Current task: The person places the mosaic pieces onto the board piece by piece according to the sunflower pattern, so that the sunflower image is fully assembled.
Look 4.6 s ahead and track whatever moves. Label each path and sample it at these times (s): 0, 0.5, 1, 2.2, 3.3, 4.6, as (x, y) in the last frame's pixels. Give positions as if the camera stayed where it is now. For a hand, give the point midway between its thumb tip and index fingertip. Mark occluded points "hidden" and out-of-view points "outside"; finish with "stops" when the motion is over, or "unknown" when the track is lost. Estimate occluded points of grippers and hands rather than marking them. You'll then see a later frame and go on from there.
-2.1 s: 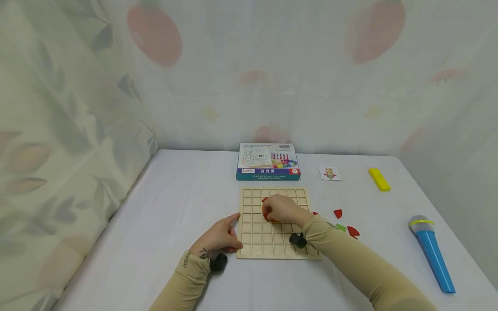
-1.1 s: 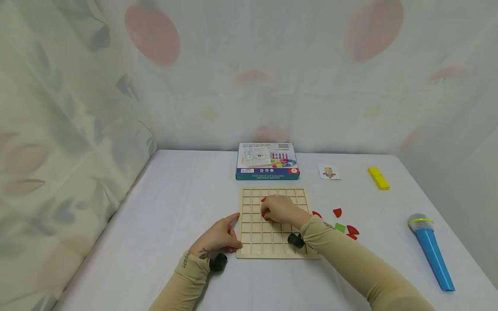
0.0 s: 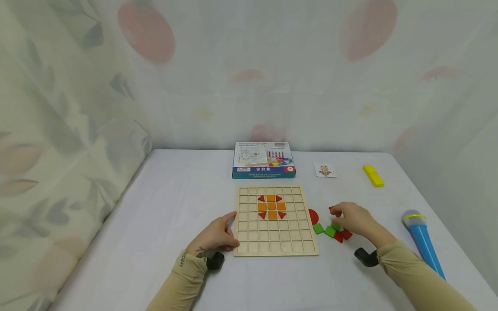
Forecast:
green square tile: (335, 225) (335, 224) (315, 209) (274, 225) stops
green square tile: (330, 232) (330, 232) (330, 232) hidden (329, 232) (276, 223)
right hand: (327, 221) (332, 229) (312, 212) (268, 225) (322, 230) (273, 225)

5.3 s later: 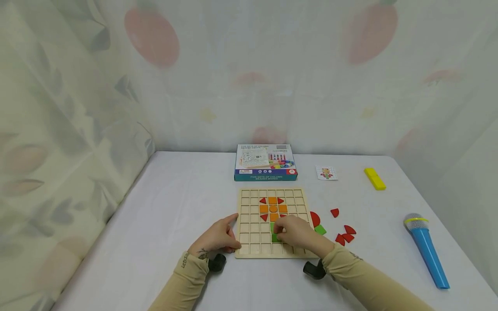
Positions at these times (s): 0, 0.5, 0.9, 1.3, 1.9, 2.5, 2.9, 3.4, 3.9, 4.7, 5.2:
green square tile: (320, 231) (320, 231) (320, 231) (319, 229) (320, 225) (280, 235) (276, 247) stops
right hand: (270, 238) (275, 231) (308, 225) (318, 235) (316, 228) (277, 235) (271, 248) (271, 250) (281, 234) (330, 214) (328, 216)

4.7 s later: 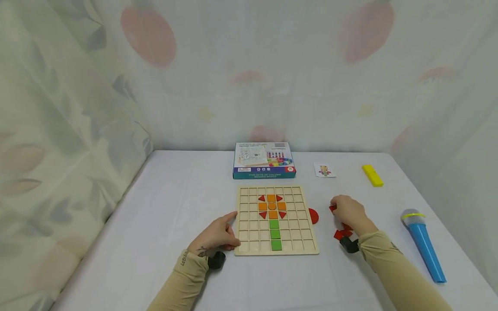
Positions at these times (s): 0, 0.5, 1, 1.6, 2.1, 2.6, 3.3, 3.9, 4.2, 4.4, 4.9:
red quarter-circle tile: (333, 208) (330, 210) (301, 201) (284, 211) (284, 223) stops
red quarter-circle tile: (313, 213) (313, 213) (313, 213) (313, 213) (313, 213) (313, 213) (313, 213) (313, 214) (313, 215) (314, 216) (295, 221)
right hand: (329, 211) (327, 213) (296, 202) (277, 213) (278, 224) (280, 223) (311, 213) (310, 218) (311, 220) (311, 218) (291, 222)

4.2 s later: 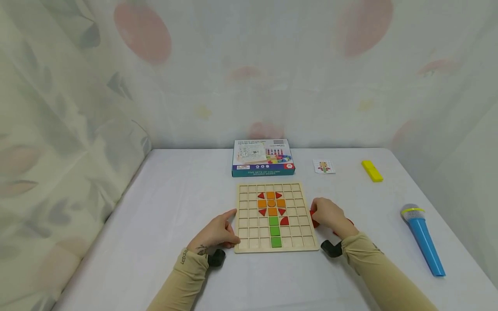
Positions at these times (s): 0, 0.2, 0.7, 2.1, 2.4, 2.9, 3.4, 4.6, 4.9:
red quarter-circle tile: (313, 212) (314, 213) (295, 218) stops
red quarter-circle tile: (316, 223) (316, 223) hidden (316, 222) (317, 221) (297, 223) (287, 231) stops
right hand: (310, 217) (310, 215) (290, 219) (309, 226) (312, 226) (292, 225) (280, 232) (307, 209) (341, 220)

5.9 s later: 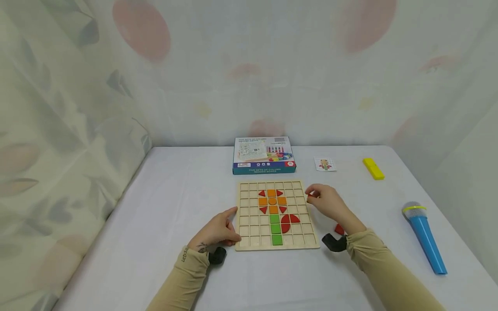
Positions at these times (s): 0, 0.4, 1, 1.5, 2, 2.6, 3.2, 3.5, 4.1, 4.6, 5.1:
red quarter-circle tile: (312, 194) (267, 209) (263, 219) stops
red quarter-circle tile: (347, 227) (347, 227) (347, 227) (347, 227) (347, 227) (346, 227) (328, 207) (283, 195) (254, 218) stops
right hand: (301, 198) (261, 210) (254, 221) (255, 220) (308, 201) (344, 230) (323, 210) (279, 199) (248, 220) (249, 222) (274, 209)

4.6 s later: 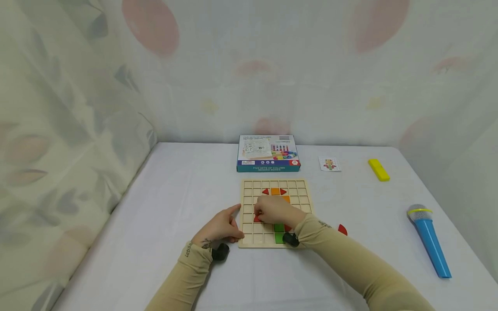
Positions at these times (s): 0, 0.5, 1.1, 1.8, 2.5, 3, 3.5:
red quarter-circle tile: (342, 230) (342, 230) (342, 230) (336, 227) (270, 219) (269, 227) hidden
right hand: (252, 220) (277, 208) (338, 225) (329, 226) (265, 222) (262, 228) unknown

